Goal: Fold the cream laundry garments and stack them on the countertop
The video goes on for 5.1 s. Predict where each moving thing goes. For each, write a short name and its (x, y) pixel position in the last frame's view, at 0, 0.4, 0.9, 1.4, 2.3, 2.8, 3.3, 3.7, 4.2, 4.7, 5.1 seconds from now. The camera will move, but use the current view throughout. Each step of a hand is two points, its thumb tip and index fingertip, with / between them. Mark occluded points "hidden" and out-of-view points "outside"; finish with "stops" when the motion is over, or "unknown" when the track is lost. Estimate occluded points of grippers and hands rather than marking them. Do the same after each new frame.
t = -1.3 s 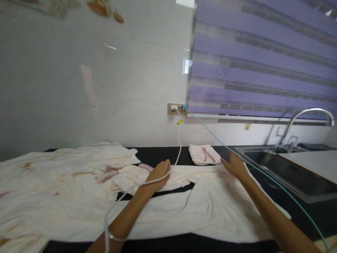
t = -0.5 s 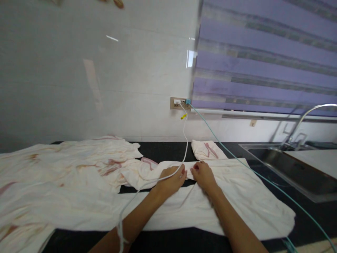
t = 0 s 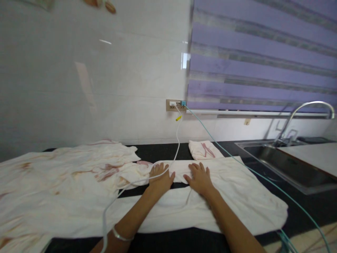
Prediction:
cream trousers: (196, 197) (194, 195) (199, 204) (210, 199) (203, 205) stops
left hand: (173, 173)/(167, 166) (168, 170)/(162, 161) (184, 180)/(179, 172) (175, 173)/(172, 176) (170, 168)/(163, 160) (159, 167)/(159, 165) (154, 158)/(155, 151) (146, 154)/(145, 142) (174, 171)/(172, 172) (173, 173)/(168, 165) (181, 182)/(182, 171)
right hand: (186, 176)/(189, 166) (191, 170)/(194, 165) (201, 188)/(203, 181) (199, 172)/(201, 176) (186, 171)/(192, 161) (192, 169)/(194, 163) (187, 174)/(180, 164) (185, 173)/(184, 159) (188, 168)/(187, 163) (187, 170)/(187, 167) (183, 173)/(186, 164)

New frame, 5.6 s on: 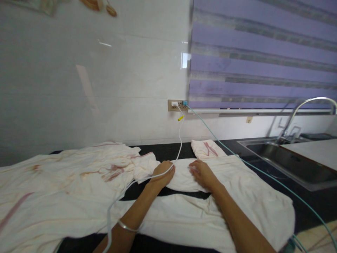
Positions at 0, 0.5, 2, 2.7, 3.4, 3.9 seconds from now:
left hand: (175, 167)/(174, 170) (181, 176)/(178, 167) (186, 176)/(185, 176) (160, 155)/(159, 154) (147, 151)/(150, 145) (151, 144)/(152, 147)
right hand: (191, 171)/(188, 167) (185, 178)/(184, 169) (187, 167)/(185, 171) (183, 177)/(184, 180) (187, 171)/(185, 166) (188, 173)/(186, 168)

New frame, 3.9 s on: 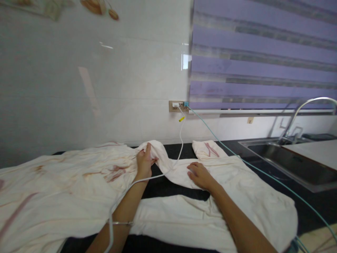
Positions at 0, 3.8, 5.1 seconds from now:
cream trousers: (209, 205) (200, 204) (198, 206)
left hand: (153, 145)/(153, 148) (65, 155)/(37, 149) (158, 202)/(163, 183)
right hand: (189, 173)/(187, 168) (183, 180)/(183, 166) (176, 192)/(176, 172)

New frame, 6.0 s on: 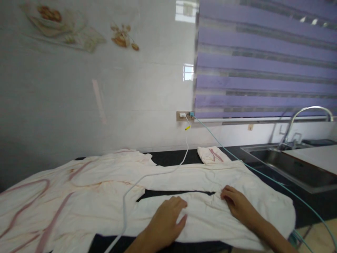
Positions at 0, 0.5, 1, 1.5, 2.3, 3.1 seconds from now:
cream trousers: (211, 200) (212, 192) (212, 196) (215, 195) (219, 203) (213, 201)
left hand: (181, 213)/(186, 205) (172, 228)/(177, 205) outside/(172, 231) (168, 231)/(175, 224) (168, 251)/outside (167, 222)/(170, 212)
right hand: (226, 198)/(222, 202) (224, 209)/(218, 189) (227, 206)/(220, 189) (232, 245)/(231, 243) (247, 250)/(237, 242) (222, 213)/(220, 214)

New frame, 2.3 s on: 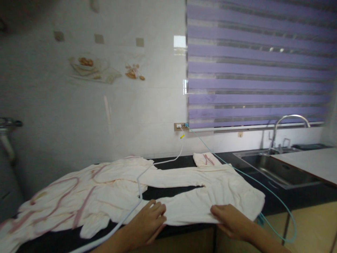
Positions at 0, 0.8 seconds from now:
left hand: (161, 222)/(162, 226) (163, 209)/(166, 203)
right hand: (221, 227)/(215, 222) (205, 201)/(204, 203)

